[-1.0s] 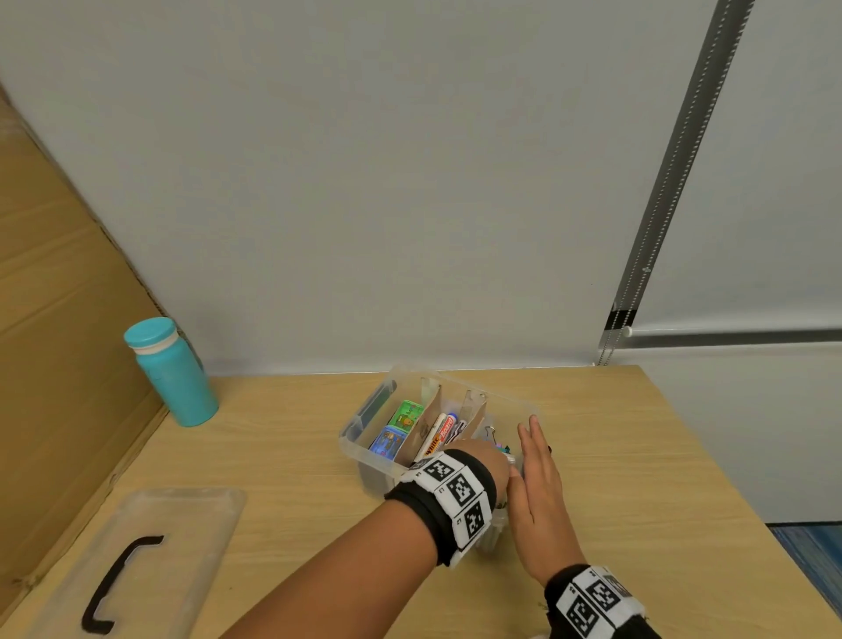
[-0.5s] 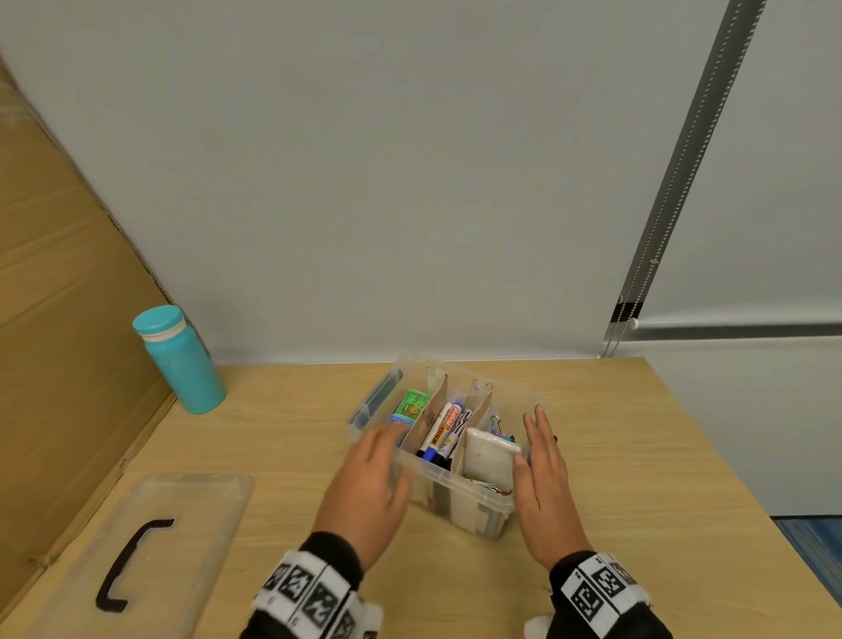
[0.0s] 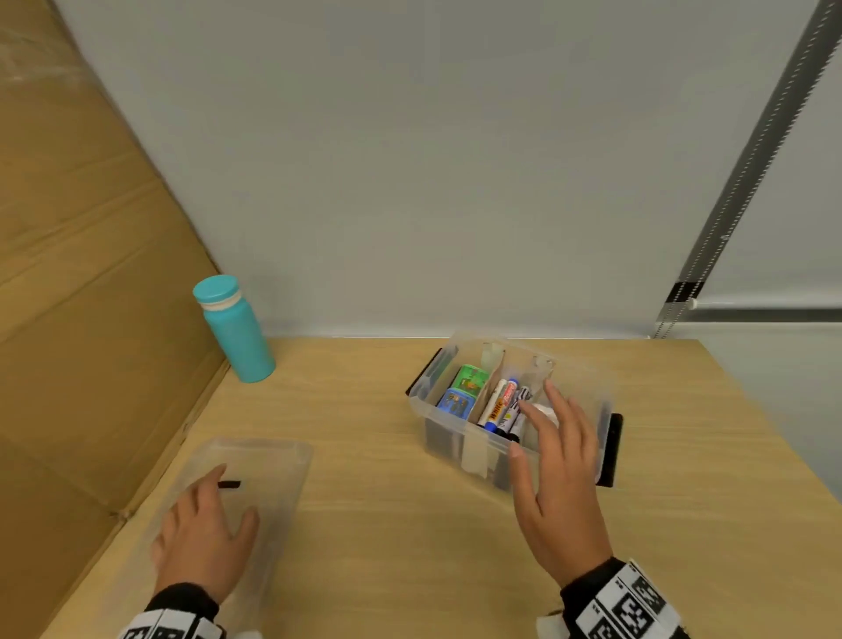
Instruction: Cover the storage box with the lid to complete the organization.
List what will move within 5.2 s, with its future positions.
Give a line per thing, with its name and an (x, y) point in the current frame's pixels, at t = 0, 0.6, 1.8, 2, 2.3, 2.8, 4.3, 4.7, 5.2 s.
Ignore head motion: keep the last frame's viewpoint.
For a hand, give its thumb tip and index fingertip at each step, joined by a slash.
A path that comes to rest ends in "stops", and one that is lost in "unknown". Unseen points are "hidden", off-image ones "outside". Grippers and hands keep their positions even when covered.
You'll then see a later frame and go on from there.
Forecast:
clear plastic lid with black handle: (221, 530) (226, 531) (373, 420) (465, 398) (515, 397) (484, 417) (484, 403) (486, 396) (485, 396)
clear storage box with stationery: (510, 416) (510, 416) (510, 416) (510, 416) (510, 416) (482, 443) (482, 434) (483, 425) (481, 427)
left hand: (255, 511)/(225, 469) (201, 511)/(167, 489) (312, 417)/(277, 358) (388, 390)/(381, 350) (457, 360)/(445, 334) (436, 416)/(400, 375) (447, 403)/(403, 377) (448, 392)/(409, 361) (448, 392)/(409, 365)
right hand: (518, 447)/(518, 404) (282, 510)/(293, 461) (492, 399)/(499, 395) (580, 397)/(585, 383) (586, 401)/(606, 392) (542, 398)/(572, 363) (508, 395)/(571, 365) (509, 386)/(585, 346) (513, 385)/(556, 344)

